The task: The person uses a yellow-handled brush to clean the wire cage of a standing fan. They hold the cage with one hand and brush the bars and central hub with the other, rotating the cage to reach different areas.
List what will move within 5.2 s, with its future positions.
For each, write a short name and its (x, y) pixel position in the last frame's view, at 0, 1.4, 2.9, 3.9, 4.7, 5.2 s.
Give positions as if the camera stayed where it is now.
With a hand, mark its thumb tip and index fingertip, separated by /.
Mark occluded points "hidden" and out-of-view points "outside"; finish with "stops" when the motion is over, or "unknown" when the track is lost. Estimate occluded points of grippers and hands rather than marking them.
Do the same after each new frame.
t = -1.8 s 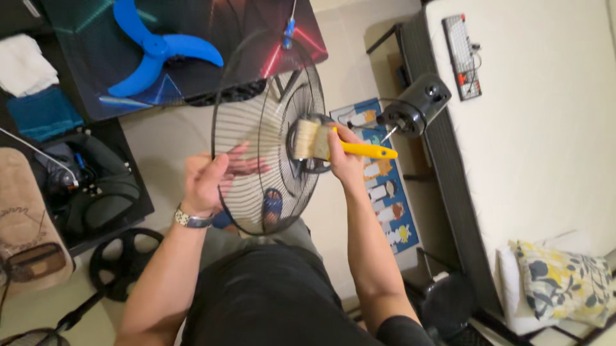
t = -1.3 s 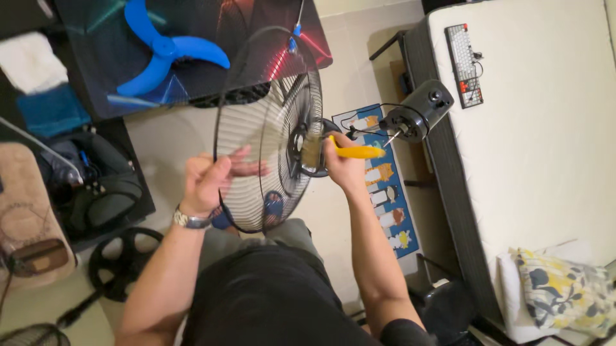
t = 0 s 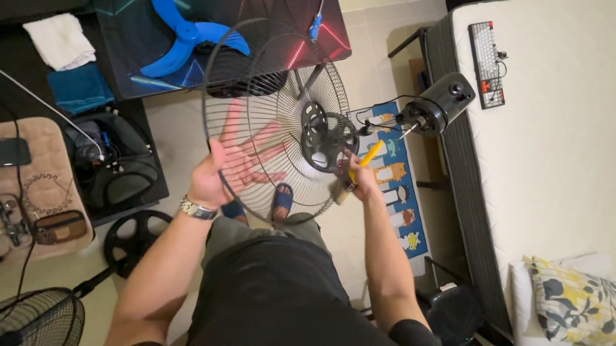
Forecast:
yellow-handled brush: (358, 169) (278, 214) (347, 164) (348, 160) (278, 201) (348, 143)
left hand: (210, 139)/(240, 102) (235, 134)/(258, 108) (219, 148)/(251, 124) (225, 153)/(257, 130) (249, 142)/(270, 119) (227, 141)/(259, 118)
right hand: (350, 156)/(343, 150) (266, 207)/(265, 189) (325, 152)/(329, 145) (325, 147)/(328, 143) (266, 195)/(270, 175) (328, 131)/(333, 135)

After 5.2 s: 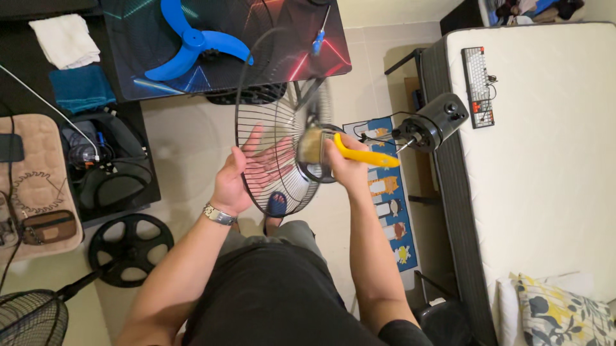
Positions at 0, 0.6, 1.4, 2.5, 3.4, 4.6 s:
black wire fan cage: (284, 123) (284, 113) (278, 114) (284, 121) (284, 116) (271, 116)
yellow-handled brush: (348, 153) (282, 181) (278, 189) (355, 149) (348, 167) (332, 155)
left hand: (233, 147)/(264, 126) (245, 136)/(262, 113) (247, 137)/(267, 121) (228, 141)/(260, 137) (208, 212)/(254, 186) (202, 141)/(234, 115)
right hand: (329, 141)/(334, 145) (260, 172)/(265, 159) (258, 180)/(264, 167) (335, 139)/(341, 136) (340, 154)/(333, 142) (310, 143)/(313, 149)

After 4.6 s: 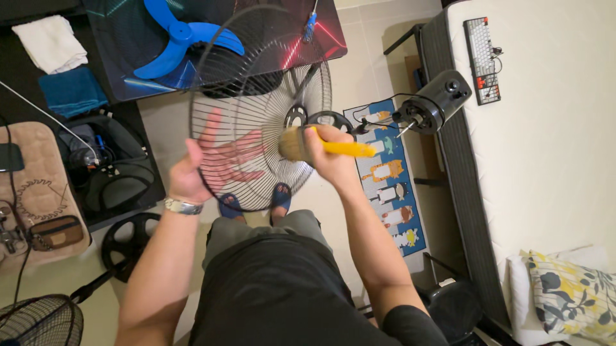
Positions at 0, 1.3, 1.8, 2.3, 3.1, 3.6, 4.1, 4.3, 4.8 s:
black wire fan cage: (260, 110) (269, 110) (264, 124) (266, 112) (260, 123) (264, 124) (256, 123) (258, 108) (257, 99)
yellow-handled brush: (327, 147) (319, 144) (345, 140) (317, 156) (278, 182) (314, 156) (298, 158) (307, 151) (264, 184)
left hand: (189, 141)/(222, 111) (208, 136)/(241, 109) (198, 142)/(230, 117) (200, 134)/(232, 109) (217, 133)/(244, 110) (211, 131)/(242, 110) (215, 127)/(241, 106) (217, 124)/(245, 102) (225, 115)/(252, 95)
right hand: (303, 136)/(307, 142) (300, 131)/(305, 133) (333, 124)/(334, 130) (300, 138)/(305, 141) (263, 175)/(265, 165) (292, 145)/(286, 144) (279, 141)/(278, 143) (292, 136)/(292, 138) (253, 169)/(252, 162)

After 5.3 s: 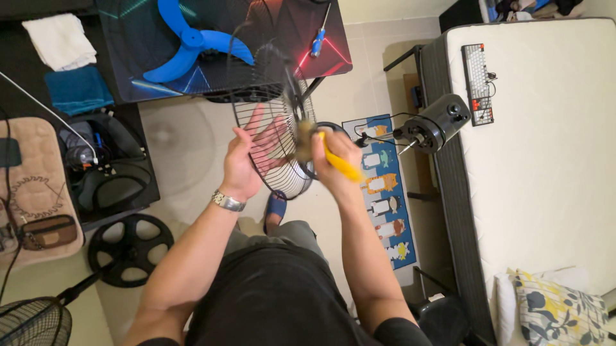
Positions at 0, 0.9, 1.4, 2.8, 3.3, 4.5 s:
black wire fan cage: (273, 113) (285, 106) (282, 125) (286, 115) (266, 91) (264, 122)
yellow-handled brush: (329, 156) (284, 183) (320, 172) (341, 161) (310, 183) (314, 151)
left hand: (234, 126)/(263, 107) (252, 125)/(280, 111) (256, 134)/(282, 123) (252, 201)/(261, 141) (239, 193)/(228, 128) (213, 147)/(234, 109)
right hand: (315, 134)/(317, 129) (273, 172)/(274, 165) (299, 150)/(296, 156) (328, 145)/(329, 144) (313, 166)/(300, 167) (301, 138)/(304, 147)

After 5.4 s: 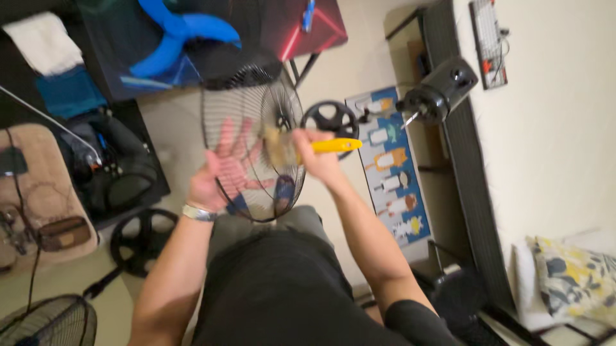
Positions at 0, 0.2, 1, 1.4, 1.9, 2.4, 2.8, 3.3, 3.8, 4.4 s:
black wire fan cage: (253, 135) (259, 131) (259, 136) (258, 127) (253, 128) (254, 122) (247, 106) (250, 107) stops
yellow-handled brush: (313, 147) (313, 155) (377, 130) (320, 133) (317, 150) (290, 178) (297, 169) (316, 151) (278, 201) (296, 185)
left hand: (210, 155)/(234, 123) (214, 159)/(240, 127) (201, 153)/(228, 121) (210, 151)/(234, 118) (207, 144)/(232, 114) (219, 136)/(242, 108) (222, 126)/(244, 99) (223, 131)/(248, 106) (214, 121)/(244, 96) (220, 130)/(253, 108)
right hand: (299, 132)/(298, 134) (299, 141)/(298, 145) (367, 131)/(363, 124) (299, 141)/(301, 123) (292, 144)/(293, 129) (271, 174)/(270, 161) (276, 165)/(277, 146) (301, 143)/(304, 131) (262, 189)/(262, 181) (276, 177)/(278, 163)

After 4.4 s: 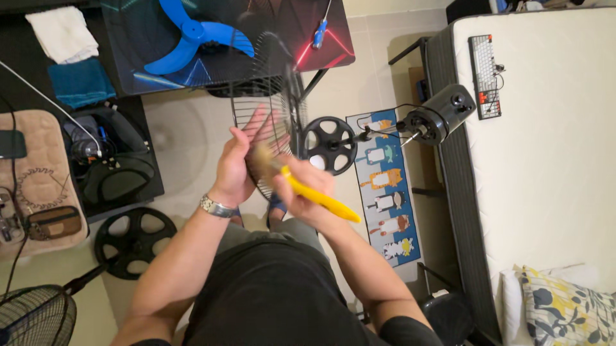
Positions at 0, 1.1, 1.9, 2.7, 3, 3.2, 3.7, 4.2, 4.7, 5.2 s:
black wire fan cage: (269, 108) (273, 119) (283, 140) (281, 140) (270, 114) (277, 100) (270, 111) (269, 121) (270, 133) (270, 134)
yellow-handled brush: (302, 188) (324, 155) (328, 156) (337, 144) (348, 149) (338, 171) (343, 148) (319, 162) (326, 148) (330, 143)
left hand: (236, 129)/(267, 111) (242, 134)/(271, 119) (276, 184)/(277, 131) (251, 195)/(258, 131) (232, 192)/(224, 126) (235, 197)/(222, 131) (203, 136)/(233, 101) (211, 138)/(241, 110) (226, 152)/(255, 126) (219, 155)/(249, 126)
right hand: (283, 179)/(286, 165) (301, 137)/(306, 126) (309, 144)/(314, 131) (319, 134)/(319, 125) (337, 141)/(338, 138) (337, 157)/(324, 152) (339, 136)/(332, 131) (307, 144)/(305, 146) (315, 131)/(310, 141) (323, 134)/(319, 141)

